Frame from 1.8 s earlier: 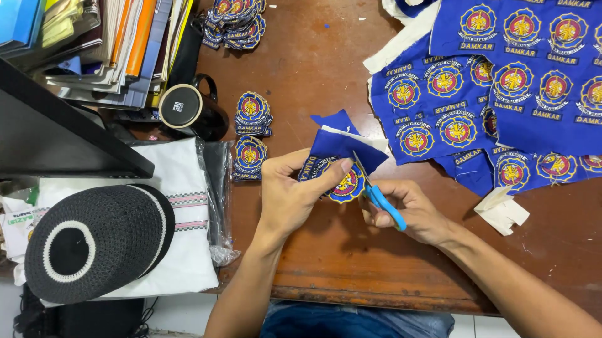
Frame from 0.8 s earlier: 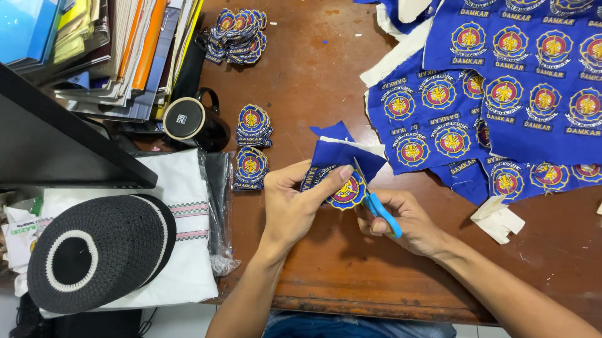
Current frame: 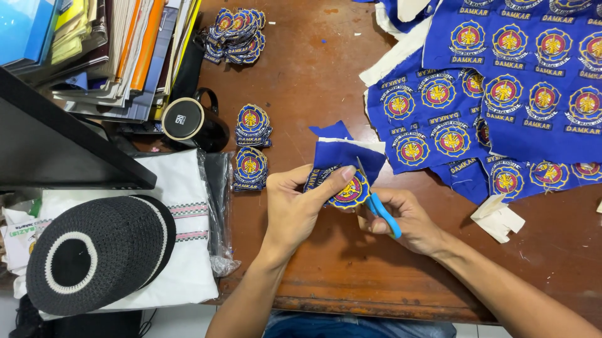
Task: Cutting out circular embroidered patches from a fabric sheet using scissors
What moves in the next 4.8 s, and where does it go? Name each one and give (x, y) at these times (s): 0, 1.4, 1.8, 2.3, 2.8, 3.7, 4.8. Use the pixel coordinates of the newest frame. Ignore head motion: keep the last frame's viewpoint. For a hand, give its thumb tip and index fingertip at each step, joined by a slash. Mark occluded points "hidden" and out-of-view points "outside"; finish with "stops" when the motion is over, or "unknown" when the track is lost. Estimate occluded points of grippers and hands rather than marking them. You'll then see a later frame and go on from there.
blue-handled scissors: (373, 200) (376, 198) (374, 196) (374, 193) (374, 187) (367, 197) (369, 199)
blue fabric piece with one embroidered patch: (345, 173) (349, 172) (347, 171) (345, 166) (348, 155) (342, 159) (347, 162)
left hand: (350, 176)/(345, 178) (354, 174)/(349, 174) (350, 171)/(346, 172) (348, 169)/(347, 170) (351, 168)/(339, 155) (342, 171)/(333, 154) (337, 171)/(330, 153)
right hand: (366, 227)/(368, 220) (364, 221)/(365, 214) (359, 219)/(365, 215) (362, 217)/(376, 217) (359, 209)/(374, 210) (356, 223)/(365, 218) (358, 229)/(361, 221)

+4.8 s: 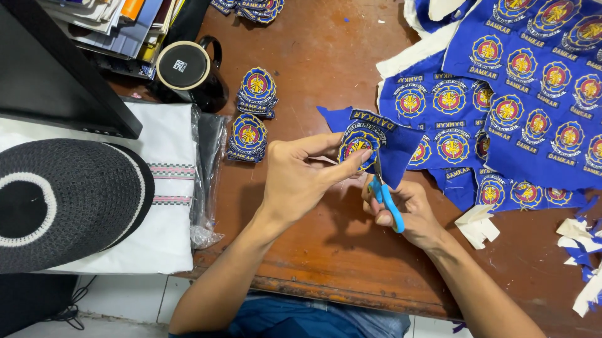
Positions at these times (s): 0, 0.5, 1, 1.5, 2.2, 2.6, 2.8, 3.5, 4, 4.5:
left hand: (363, 153)/(358, 134) (362, 153)/(357, 133) (361, 153)/(358, 134) (364, 151)/(358, 132) (369, 153)/(358, 137) (370, 155)/(358, 138) (371, 157)/(358, 138) (371, 154)/(356, 139) (373, 154)/(356, 147) (376, 152)/(356, 147)
right hand: (367, 217)/(366, 209) (368, 216)/(370, 212) (365, 213)/(369, 211) (370, 213)/(373, 214) (379, 215)/(378, 216) (379, 215)/(379, 216) (379, 215)/(378, 217) (384, 211)/(381, 215) (381, 209)/(381, 213) (378, 206)/(379, 210)

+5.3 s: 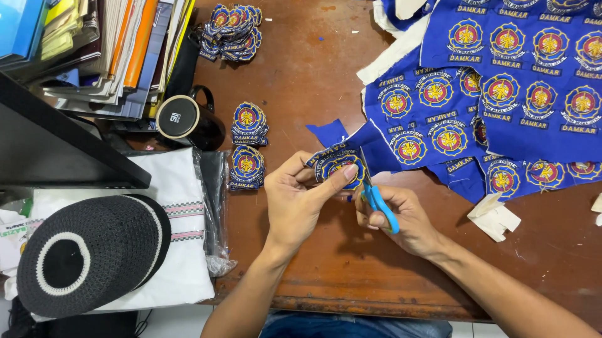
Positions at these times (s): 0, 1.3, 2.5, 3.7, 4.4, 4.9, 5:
blue fabric piece with one embroidered patch: (351, 158) (349, 161) (344, 165) (345, 166) (339, 168) stops
left hand: (352, 168)/(335, 170) (349, 170)/(335, 162) (347, 178)/(333, 163) (344, 174)/(332, 155) (338, 183)/(322, 150) stops

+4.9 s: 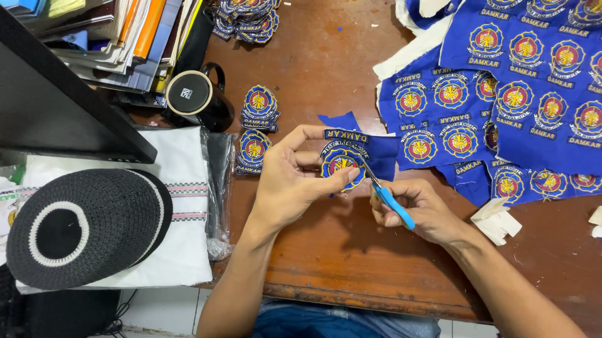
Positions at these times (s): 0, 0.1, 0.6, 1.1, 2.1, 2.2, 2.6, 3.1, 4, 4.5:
blue fabric piece with one embroidered patch: (357, 157) (357, 157) (362, 158) (369, 161) (367, 161) (367, 162) (368, 167) (367, 159) (373, 158) (366, 168)
left hand: (356, 173)/(340, 137) (355, 174)/(340, 137) (357, 168)/(344, 135) (366, 175)/(353, 142) (364, 168)/(351, 140) (365, 170)/(351, 141) (367, 175)/(351, 142) (366, 166)/(349, 138) (367, 167)/(359, 155) (369, 173)/(359, 163)
right hand: (377, 219)/(388, 216) (379, 220)/(389, 215) (391, 224)/(390, 223) (394, 224)/(387, 221) (393, 224)/(397, 221) (392, 224)/(390, 222) (394, 228)/(394, 223) (400, 215)/(390, 217) (389, 218)/(390, 215) (389, 231)/(392, 222)

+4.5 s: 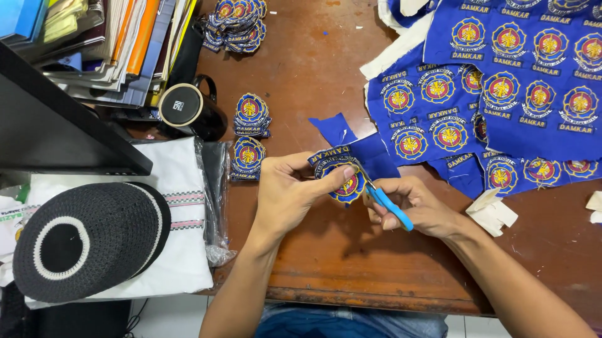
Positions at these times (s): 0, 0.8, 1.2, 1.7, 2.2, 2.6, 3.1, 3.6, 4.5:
blue fabric piece with one embroidered patch: (351, 166) (345, 171) (345, 169) (351, 165) (359, 157) (360, 157) (357, 157) stops
left hand: (353, 171)/(344, 162) (346, 174)/(339, 166) (347, 173)/(338, 167) (356, 172)/(349, 166) (357, 162)/(350, 159) (357, 160)/(351, 157) (355, 163)/(349, 156) (354, 163)/(348, 156) (351, 159)/(343, 155)
right hand: (379, 227)/(383, 218) (371, 229)/(378, 220) (367, 225)/(376, 217) (378, 224)/(380, 218) (382, 211)/(379, 212) (379, 213)/(385, 213) (370, 211)/(378, 209) (368, 212)/(363, 201) (363, 213)/(374, 210)

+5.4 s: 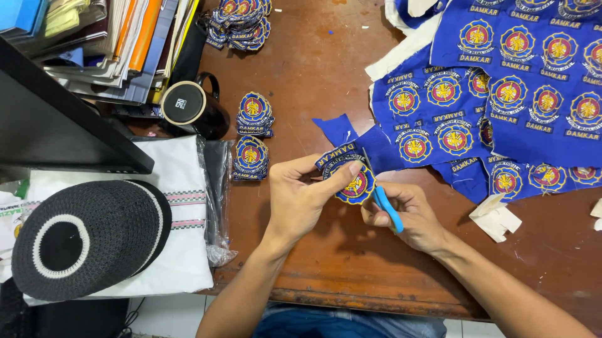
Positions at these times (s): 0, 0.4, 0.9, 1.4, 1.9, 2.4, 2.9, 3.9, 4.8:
blue-handled scissors: (378, 192) (376, 194) (377, 196) (373, 201) (375, 200) (373, 198) (381, 203) (419, 158) (384, 191)
blue fabric piece with one embroidered patch: (358, 162) (356, 164) (350, 164) (339, 162) (352, 169) (348, 165) (333, 156) (355, 171) (365, 168)
left hand: (358, 167)/(351, 162) (355, 167)/(348, 161) (347, 164)/(339, 153) (340, 163)/(332, 152) (349, 170)/(342, 164) (344, 166)/(337, 158) (332, 155)/(327, 145) (362, 168)/(356, 159) (363, 164)/(357, 155)
right hand: (367, 218)/(373, 213) (364, 221)/(371, 215) (379, 229)/(382, 222) (381, 237)/(384, 232) (377, 233)/(374, 231) (385, 233)/(369, 233) (393, 242)/(397, 237) (387, 177)/(402, 179) (378, 226)/(383, 218)

